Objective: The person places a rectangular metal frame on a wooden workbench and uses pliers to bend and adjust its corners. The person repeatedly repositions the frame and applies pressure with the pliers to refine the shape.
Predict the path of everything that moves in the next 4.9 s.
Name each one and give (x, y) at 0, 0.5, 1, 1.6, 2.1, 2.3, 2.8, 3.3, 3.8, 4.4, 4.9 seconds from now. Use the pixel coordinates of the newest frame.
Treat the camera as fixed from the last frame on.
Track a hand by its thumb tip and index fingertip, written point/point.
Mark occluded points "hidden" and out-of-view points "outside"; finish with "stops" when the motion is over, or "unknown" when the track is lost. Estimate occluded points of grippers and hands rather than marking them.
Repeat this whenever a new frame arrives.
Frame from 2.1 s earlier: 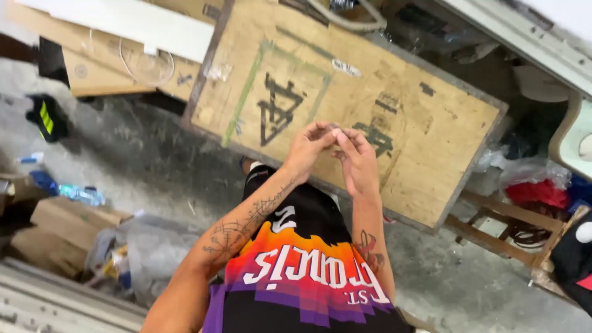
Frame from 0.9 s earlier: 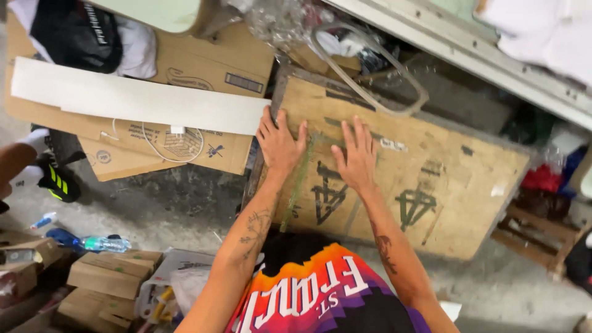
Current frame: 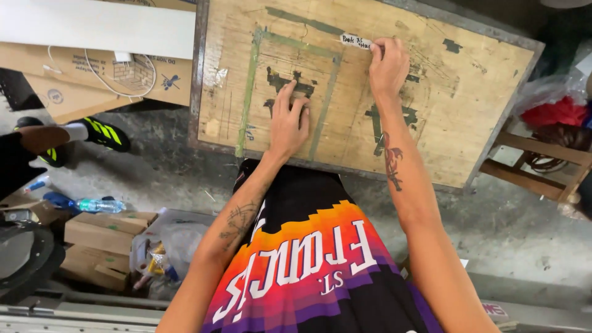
small white handwritten label: (356, 42) (304, 106) hidden hidden hidden hidden hidden hidden hidden hidden hidden
left hand: (306, 106)/(308, 102) (302, 130)/(307, 128) (261, 96)/(256, 82) (292, 139)/(281, 117) (266, 111)/(269, 102) (307, 119)/(309, 105) (320, 131)/(324, 111) (319, 132)/(324, 112) (302, 131)/(304, 120) (295, 124)/(296, 123) (295, 122)/(296, 123)
right hand: (374, 41)/(374, 45) (325, 110)/(327, 113) (548, 40)/(545, 36) (453, 138)/(457, 135) (440, 143)/(443, 142) (438, 142)/(436, 143) (381, 136)/(388, 138) (380, 136)/(386, 139) (436, 133)/(439, 131) (413, 130)/(418, 124) (378, 132)/(381, 133)

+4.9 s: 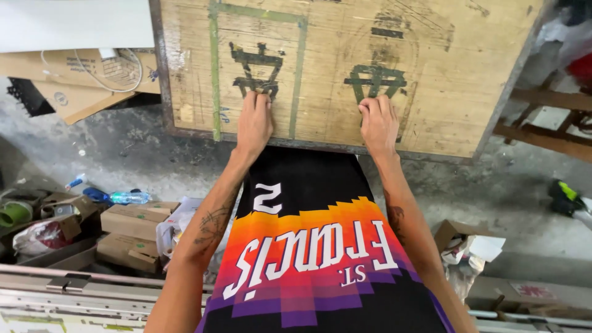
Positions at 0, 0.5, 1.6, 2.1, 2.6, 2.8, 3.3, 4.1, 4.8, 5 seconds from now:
gray rounded rectangular frame: hidden hidden hidden outside outside outside (305, 81) (334, 60) stops
left hand: (266, 104)/(267, 105) (294, 132)/(296, 129) (238, 124)/(240, 119) (252, 116)/(256, 113) (231, 119)/(238, 115) (214, 137)/(221, 132) (211, 87)/(231, 86) (256, 62)/(246, 54) (251, 66)/(247, 62) (251, 66)/(248, 63)
right hand: (358, 106)/(363, 106) (302, 118)/(299, 117) (323, 136)/(326, 131) (348, 116)/(363, 111) outside outside (402, 76)/(390, 76) (406, 76)/(421, 64) (400, 75)/(416, 73) (403, 76)/(412, 75)

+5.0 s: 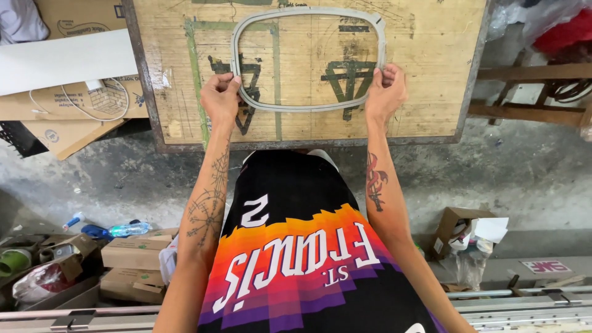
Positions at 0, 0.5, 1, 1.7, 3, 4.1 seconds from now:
left hand: (234, 78)/(231, 76) (239, 78)/(236, 83) (244, 84)/(237, 79) (244, 83)/(237, 80) (204, 110)/(207, 103) (194, 88)/(197, 82)
right hand: (378, 70)/(386, 67) (378, 71)/(390, 67) (375, 75)/(387, 69) (377, 77)/(390, 70) (353, 109)/(353, 107) (342, 95)/(346, 93)

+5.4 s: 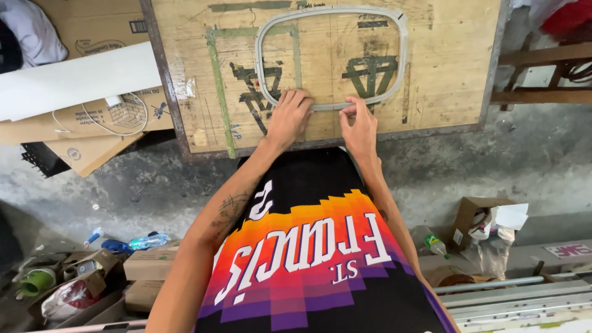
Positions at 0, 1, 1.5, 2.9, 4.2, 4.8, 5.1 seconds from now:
left hand: (312, 109)/(311, 103) (311, 115)/(312, 106) (315, 112)/(314, 104) (304, 113)/(307, 107) (303, 113)/(307, 107) (320, 23)/(318, 1) (321, 14)/(320, 5)
right hand: (343, 111)/(347, 98) (332, 115)/(334, 115) (338, 110)/(333, 113) (361, 122)/(360, 117) (336, 111)/(335, 109) outside/(333, 1) outside

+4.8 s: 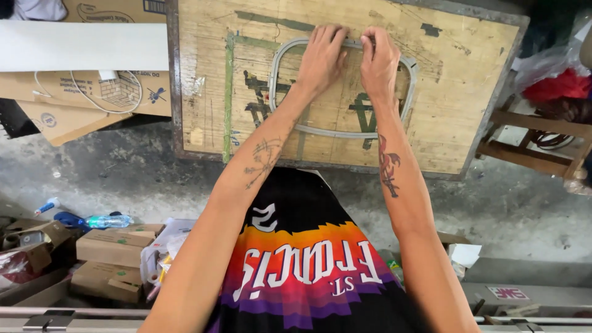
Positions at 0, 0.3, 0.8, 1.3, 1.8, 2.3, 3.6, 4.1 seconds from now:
left hand: (344, 53)/(347, 32) (347, 45)/(348, 37) (348, 46)/(349, 38) (345, 47)/(349, 39) (353, 51)/(348, 42) (337, 28)/(347, 37) (345, 35)/(349, 41) (345, 35)/(350, 41)

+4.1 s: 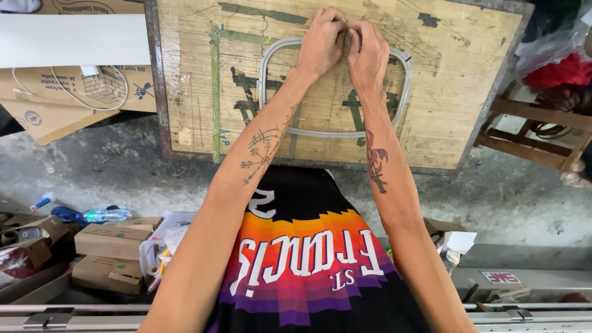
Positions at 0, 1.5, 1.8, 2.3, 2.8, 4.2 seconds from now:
left hand: (340, 30)/(344, 36) (340, 29)/(347, 34) (339, 30)/(347, 35) (344, 29)/(348, 31) (346, 32)/(346, 35) (354, 29)/(354, 26)
right hand: (354, 28)/(350, 30) (354, 27)/(349, 29) (353, 27)/(348, 28) (349, 27)/(344, 21) (352, 29)/(347, 26) (381, 156)/(391, 144)

